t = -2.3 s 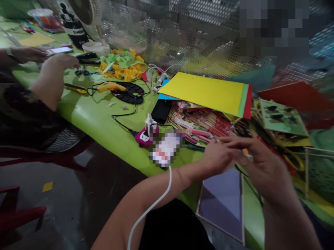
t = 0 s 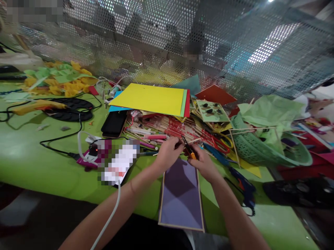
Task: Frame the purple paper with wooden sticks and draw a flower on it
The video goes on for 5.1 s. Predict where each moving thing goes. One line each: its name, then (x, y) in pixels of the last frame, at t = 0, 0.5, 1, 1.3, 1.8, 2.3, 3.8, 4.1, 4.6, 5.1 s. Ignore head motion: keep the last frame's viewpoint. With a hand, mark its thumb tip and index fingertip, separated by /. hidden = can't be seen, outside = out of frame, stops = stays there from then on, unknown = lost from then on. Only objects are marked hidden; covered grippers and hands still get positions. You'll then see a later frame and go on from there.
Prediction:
thin wooden stick: (190, 142) (191, 142) (192, 144) (192, 143) (192, 143) (192, 143) (187, 150) (183, 160) (180, 160) (185, 160)
orange-handled cutters: (190, 151) (191, 151) (192, 152) (192, 151) (192, 151) (192, 151) (190, 138) stops
left hand: (182, 145)/(182, 149) (183, 146)/(182, 148) (184, 146)/(182, 152) (184, 146)/(183, 152) (184, 147)/(182, 152) (184, 147)/(182, 153) (183, 154)/(190, 143) (177, 149)/(181, 149) (169, 151)/(171, 153) (170, 155)/(172, 157)
right hand: (188, 160)/(183, 147) (188, 158)/(187, 153) (189, 160)/(186, 151) (189, 160)/(188, 154) (188, 160)/(186, 151) (189, 161)/(188, 156) (189, 154)/(186, 153) (196, 162)/(193, 162) (194, 164)/(191, 164) (198, 162)/(195, 161)

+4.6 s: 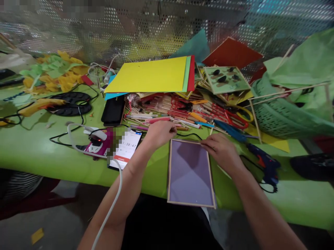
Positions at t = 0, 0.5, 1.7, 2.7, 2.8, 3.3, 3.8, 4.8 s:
thin wooden stick: (186, 142) (191, 141) (195, 140) (180, 116) (184, 118) (188, 121) (188, 124) (183, 120)
orange-handled cutters: (196, 116) (196, 116) (196, 116) (204, 115) (202, 122) (201, 125) (201, 126) (194, 113)
left hand: (172, 133)/(175, 135) (175, 138)/(177, 140) (189, 137)/(190, 139) (180, 117)/(184, 119) (183, 119)/(186, 123) (187, 124)/(191, 124) (186, 125)/(191, 127) (178, 125)/(182, 125)
right hand: (202, 144)/(198, 145) (207, 142)/(203, 141) (201, 140)/(201, 140) (200, 122)/(196, 113) (199, 129)/(193, 118) (197, 135)/(192, 124) (196, 136)/(191, 127) (191, 114)/(196, 102)

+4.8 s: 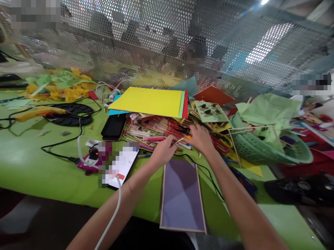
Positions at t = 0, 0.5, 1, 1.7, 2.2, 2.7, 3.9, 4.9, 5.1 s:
thin wooden stick: (178, 141) (184, 151) (180, 160) (181, 161) (185, 161) (186, 161) (184, 172) (185, 206) (184, 205)
blue hot glue gun: (246, 184) (246, 184) (246, 184) (246, 184) (246, 184) (246, 184) (282, 188) (194, 172) (193, 171)
purple paper with stick border: (182, 194) (182, 194) (182, 194) (182, 194) (182, 194) (182, 194) (182, 194) (189, 200) (188, 200)
left hand: (174, 145)/(178, 145) (179, 152)/(186, 143) (173, 147)/(175, 148) (172, 157)/(175, 160) (172, 157)/(175, 160) (173, 155)/(174, 157) (171, 170)/(172, 172) (171, 197)/(174, 200) (170, 197)/(174, 200)
right hand: (184, 136)/(189, 127) (188, 152)/(186, 149) (193, 162)/(192, 163) (191, 162)/(189, 164) (199, 158)/(196, 161) (200, 158)/(198, 159) (270, 201)/(273, 195) (190, 179)/(190, 182) (189, 178)/(191, 185)

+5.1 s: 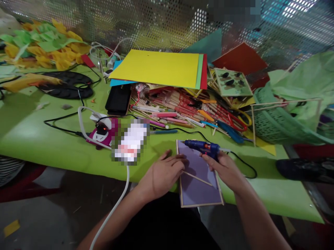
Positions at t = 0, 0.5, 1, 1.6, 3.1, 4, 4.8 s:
blue hot glue gun: (206, 148) (203, 147) (203, 147) (202, 146) (207, 147) (212, 148) (213, 148)

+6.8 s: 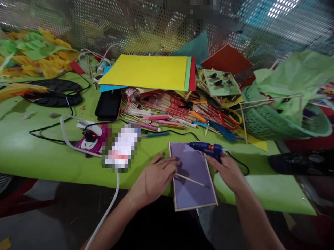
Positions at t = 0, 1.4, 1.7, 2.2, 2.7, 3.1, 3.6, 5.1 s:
blue hot glue gun: (209, 149) (215, 150) (213, 150) (213, 150) (220, 151) (216, 151) (216, 150) (223, 150)
right hand: (206, 155)/(206, 160) (211, 156)/(211, 162) (209, 156)/(209, 161) (210, 156)/(212, 164) (216, 157)/(219, 166) (213, 156)/(215, 164) (213, 156)/(213, 162) (219, 157)/(223, 165)

